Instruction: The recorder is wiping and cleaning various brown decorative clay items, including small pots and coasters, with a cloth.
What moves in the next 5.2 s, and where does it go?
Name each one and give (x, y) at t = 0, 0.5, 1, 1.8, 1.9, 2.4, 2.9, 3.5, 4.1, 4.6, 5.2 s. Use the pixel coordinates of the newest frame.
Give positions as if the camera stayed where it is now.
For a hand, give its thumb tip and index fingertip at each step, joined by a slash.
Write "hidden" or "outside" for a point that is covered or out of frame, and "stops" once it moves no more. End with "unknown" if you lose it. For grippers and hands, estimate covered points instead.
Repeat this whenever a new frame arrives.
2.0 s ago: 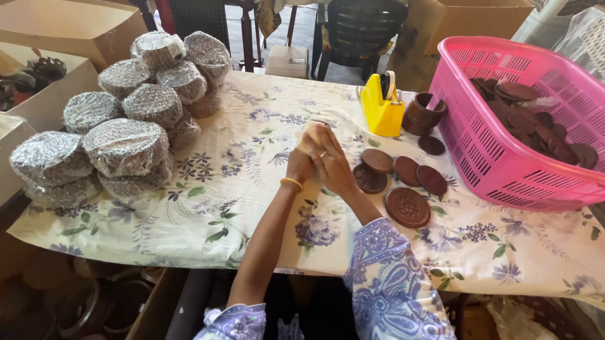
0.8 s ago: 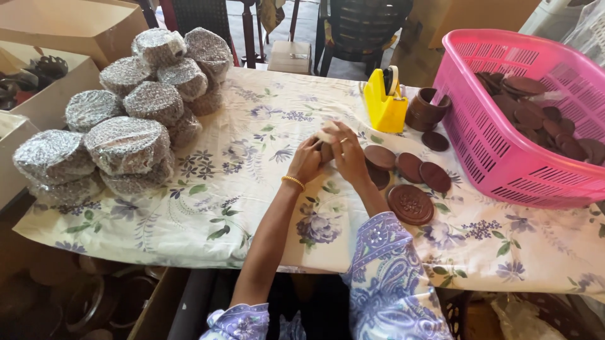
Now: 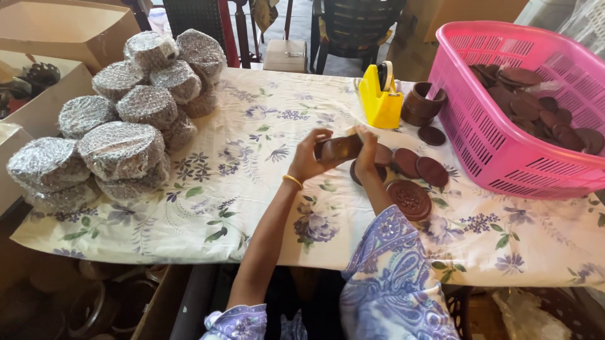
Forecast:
brown clay coaster holder: (338, 149) (324, 137) (314, 134) (317, 137) (318, 138) (311, 131) (336, 150) (337, 144) (330, 130) (312, 133) (311, 136)
small beige cloth: (355, 131) (348, 123) (319, 133) (328, 140) (326, 139) (323, 125) (348, 132) (350, 131) (352, 131) (309, 153) (321, 143)
left hand: (342, 160)/(331, 132) (334, 150)/(318, 138) (310, 141)/(303, 136) (304, 142)/(308, 139) (306, 144)/(309, 139) (300, 137)/(302, 133) (328, 147)/(327, 147) (331, 149)/(329, 149) (305, 121)/(317, 110) (299, 128)/(310, 121) (293, 126)/(313, 125)
right hand: (365, 128)/(357, 128) (354, 128)/(349, 122) (322, 139)/(317, 128) (322, 137)/(325, 134) (324, 137)/(327, 135) (325, 134)/(326, 111) (346, 137)/(350, 124) (347, 136)/(349, 118) (346, 132)/(360, 122) (313, 155)/(309, 149) (320, 157)/(316, 150)

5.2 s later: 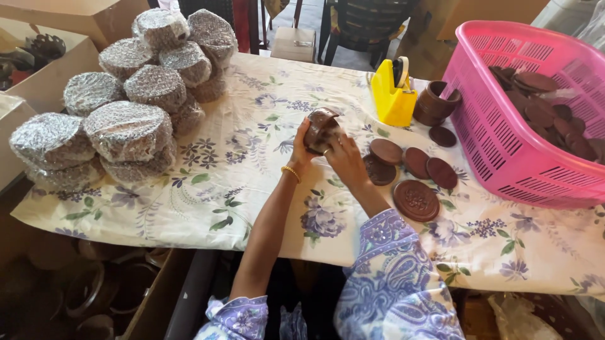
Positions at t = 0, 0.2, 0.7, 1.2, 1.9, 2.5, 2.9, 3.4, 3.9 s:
small beige cloth: (332, 138) (317, 145) (323, 150) (338, 134) (329, 132) (335, 138) (318, 149) (323, 163) (319, 144)
left hand: (304, 119)/(323, 120) (297, 120)/(318, 120) (313, 124)/(325, 119) (309, 122)/(325, 125) (301, 119)/(326, 121) (313, 122)/(329, 129) (304, 121)/(323, 126) (319, 126)/(330, 117) (305, 117)/(327, 117)
right hand: (330, 152)/(326, 144) (317, 148)/(318, 138) (323, 152)/(324, 143) (340, 147)/(337, 141) (338, 146)/(333, 136) (339, 147)/(338, 141) (315, 150)/(316, 144) (332, 154)/(333, 144) (320, 146)/(322, 138)

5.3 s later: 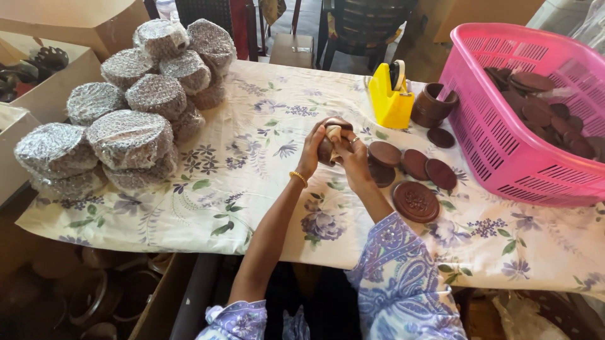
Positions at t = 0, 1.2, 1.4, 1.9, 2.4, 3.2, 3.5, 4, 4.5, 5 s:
brown clay coaster holder: (331, 140) (313, 132) (305, 132) (306, 132) (306, 132) (320, 136) (312, 130) (300, 126) (306, 126) (282, 128)
small beige cloth: (334, 135) (342, 126) (312, 143) (313, 141) (312, 140) (319, 134) (322, 131) (317, 132) (320, 139) (303, 128)
left hand: (321, 125)/(334, 119) (297, 119)/(312, 115) (288, 121)/(304, 119) (285, 123)/(302, 118) (288, 122)/(304, 118) (320, 124)/(318, 113) (290, 135)/(298, 144) (290, 121)/(285, 107) (317, 131)/(294, 102) (260, 124)/(279, 116)
right hand: (334, 138)/(334, 133) (347, 132)/(355, 122) (315, 152)/(316, 136) (316, 149)/(315, 133) (316, 148)/(316, 131) (324, 145)/(323, 143) (324, 140)/(321, 127) (324, 139)/(317, 126) (329, 139)/(314, 131) (328, 153)/(303, 131)

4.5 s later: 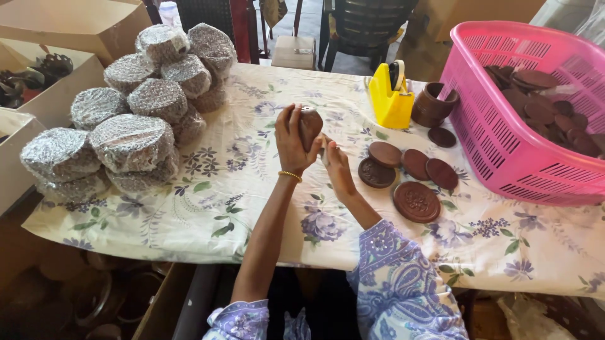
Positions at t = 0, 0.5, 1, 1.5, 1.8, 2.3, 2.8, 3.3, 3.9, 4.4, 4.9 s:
brown clay coaster holder: (309, 129) (285, 130) (301, 129) (317, 133) (343, 131) (407, 98) (348, 132) (321, 143) (326, 140) (321, 150) (327, 136)
small beige cloth: (323, 142) (307, 131) (317, 134) (325, 133) (349, 123) (398, 76) (364, 103) (325, 133) hidden hidden (311, 138)
left hand: (321, 134)/(297, 105) (263, 126)/(282, 119) (280, 121)/(306, 121) (305, 117)/(317, 120) (338, 129)/(329, 116) (419, 325)/(432, 322) (346, 148)/(338, 123) (328, 151)/(319, 137) (327, 145)/(325, 128) (315, 135)/(326, 133) (307, 130)/(317, 123)
right hand: (333, 141)/(317, 134) (332, 156)/(307, 134) (326, 151)/(310, 133) (327, 147)/(322, 128) (348, 122)/(351, 112) (388, 84)/(395, 73) (371, 101)/(360, 102) (324, 136)/(318, 118) (344, 129)/(341, 111) (317, 138)/(308, 123) (306, 148)/(316, 123)

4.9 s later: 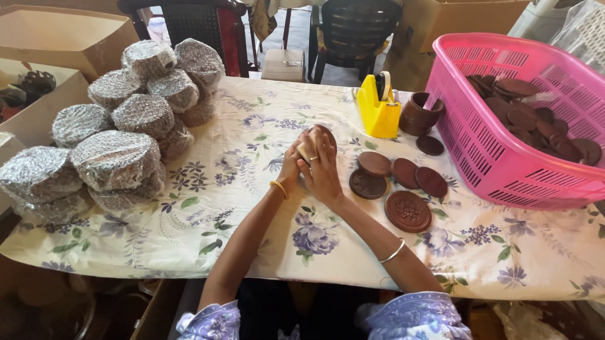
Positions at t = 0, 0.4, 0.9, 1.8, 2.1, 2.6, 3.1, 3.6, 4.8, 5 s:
brown clay coaster holder: (320, 146) (335, 151) (323, 140) (314, 151) (314, 153) (314, 158) (312, 161) (317, 164) (312, 151) (305, 150)
small beige cloth: (306, 148) (355, 137) (354, 146) (317, 156) (314, 157) (318, 148) (317, 157) (321, 161) (314, 166) (306, 167)
left hand: (301, 141)/(311, 134) (329, 162)/(329, 154) (333, 167)/(303, 121) (301, 147)/(311, 126) (298, 144)/(314, 129) (301, 145)/(320, 137) (304, 147)/(322, 140) (308, 149)/(324, 143) (302, 144)/(313, 132) (290, 140)/(302, 130)
right hand: (302, 159)/(310, 134) (343, 131)/(351, 124) (335, 140)/(339, 136) (310, 164)/(310, 153) (319, 153)/(320, 154) (318, 168)/(314, 165) (320, 167)/(313, 160) (316, 166)/(316, 158) (307, 168)/(312, 162) (309, 166)/(308, 159)

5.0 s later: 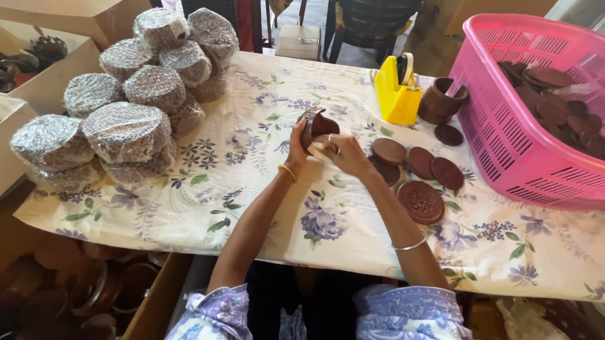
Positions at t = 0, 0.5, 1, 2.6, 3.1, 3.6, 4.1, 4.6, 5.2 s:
brown clay coaster holder: (319, 131) (318, 136) (316, 133) (321, 132) (327, 131) (331, 133) (338, 138) (324, 135) (324, 129)
small beige cloth: (319, 148) (321, 135) (320, 144) hidden hidden hidden hidden hidden hidden
left hand: (303, 120)/(316, 110) (300, 119)/(323, 118) (298, 115)/(318, 123) (339, 149)/(328, 145) (344, 149)/(334, 143) (348, 148)/(337, 143) (351, 153)/(342, 147) (339, 153)/(331, 142) (339, 147)/(331, 138)
right hand: (322, 148)/(320, 141) (336, 141)/(329, 134) (321, 159)/(328, 139) unknown

